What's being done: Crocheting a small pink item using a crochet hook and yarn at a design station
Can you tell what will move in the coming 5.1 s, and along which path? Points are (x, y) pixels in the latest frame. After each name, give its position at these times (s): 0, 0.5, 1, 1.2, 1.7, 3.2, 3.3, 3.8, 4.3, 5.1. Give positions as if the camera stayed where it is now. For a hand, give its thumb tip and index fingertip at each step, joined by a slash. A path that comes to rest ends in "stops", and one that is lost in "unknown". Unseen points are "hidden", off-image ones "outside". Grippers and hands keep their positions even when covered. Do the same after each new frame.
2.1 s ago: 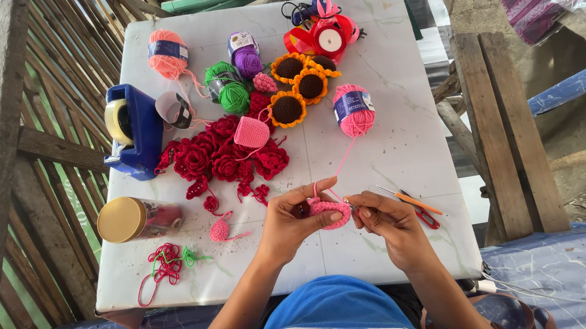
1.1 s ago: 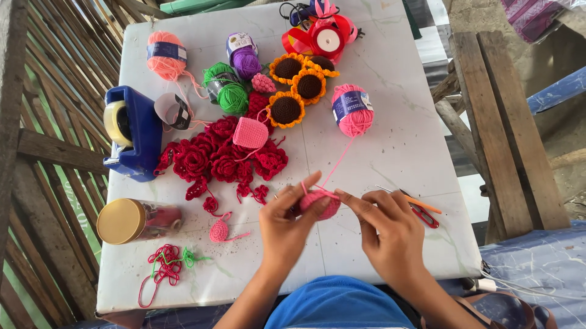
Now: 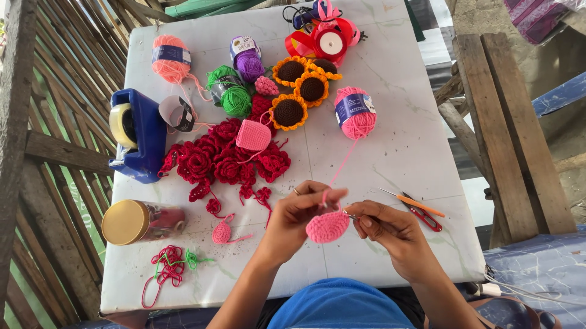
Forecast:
small pink crochet piece: (327, 227) (336, 217) (324, 216) (325, 214) (329, 215) (325, 210) (326, 210) (332, 210) (333, 210) (326, 214)
metal crochet hook with red handle: (353, 217) (352, 213) (351, 209) (347, 205) hidden (342, 201) (343, 201) (359, 208) (350, 207) (341, 203)
left hand: (336, 216)/(341, 190) (340, 217)/(350, 199) (336, 217)/(336, 185) (335, 214)/(334, 181) (339, 209)/(343, 198) (334, 211)/(330, 187) (337, 211)/(332, 188) (342, 210)/(337, 187) (340, 212)/(341, 196) (332, 213)/(328, 189)
right hand: (363, 221)/(347, 212) (349, 212)/(350, 214) (360, 212)/(351, 203) (364, 213)/(346, 202) (372, 204)/(346, 201) (374, 206)/(343, 201) (368, 202)/(343, 200) (351, 209)/(347, 207) (355, 207)/(352, 203) (381, 211)/(344, 203)

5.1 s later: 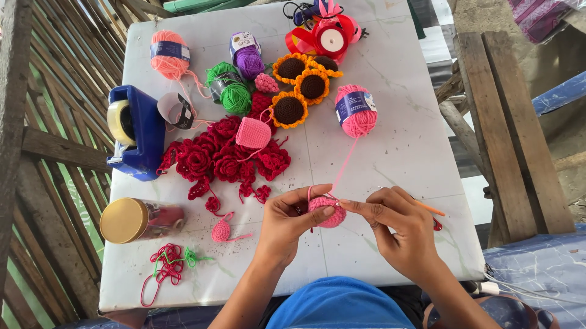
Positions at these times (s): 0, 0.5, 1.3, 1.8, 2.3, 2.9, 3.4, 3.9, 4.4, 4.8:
small pink crochet piece: (327, 212) (329, 211) (322, 214) (327, 215) (327, 212) (329, 219) (331, 224) (336, 231) (336, 228) (326, 233)
metal crochet hook with red handle: (342, 201) (347, 203) (354, 204) (345, 205) (346, 203) (348, 208) (362, 215) (366, 218) (358, 223) (349, 225)
left hand: (332, 211)/(329, 187) (342, 209)/(332, 182) (320, 206)/(322, 181) (335, 216)/(331, 188) (341, 211)/(334, 191) (331, 210)/(350, 212) (327, 215)/(331, 197) (331, 225)/(337, 207) (336, 228)/(336, 207) (333, 235)/(332, 209)
right hand: (382, 209)/(345, 202) (351, 207)/(352, 208) (362, 206)/(354, 199) (366, 208)/(344, 203) (360, 209)/(344, 204) (351, 210)/(354, 214) (364, 217)/(357, 212) (373, 219)/(369, 217) (353, 231)/(355, 229) (356, 233)/(341, 214)

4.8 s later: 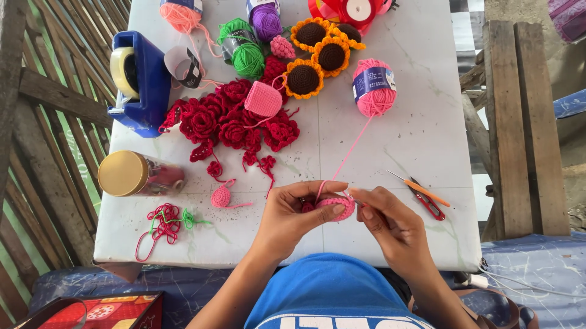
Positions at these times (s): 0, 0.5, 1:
small pink crochet piece: (334, 208) (334, 201) (336, 191)
left hand: (342, 210)/(343, 184) (343, 201)/(343, 184) (346, 185)/(351, 178)
right hand: (365, 212)/(352, 191) (397, 198)/(358, 195) (387, 190)/(359, 179)

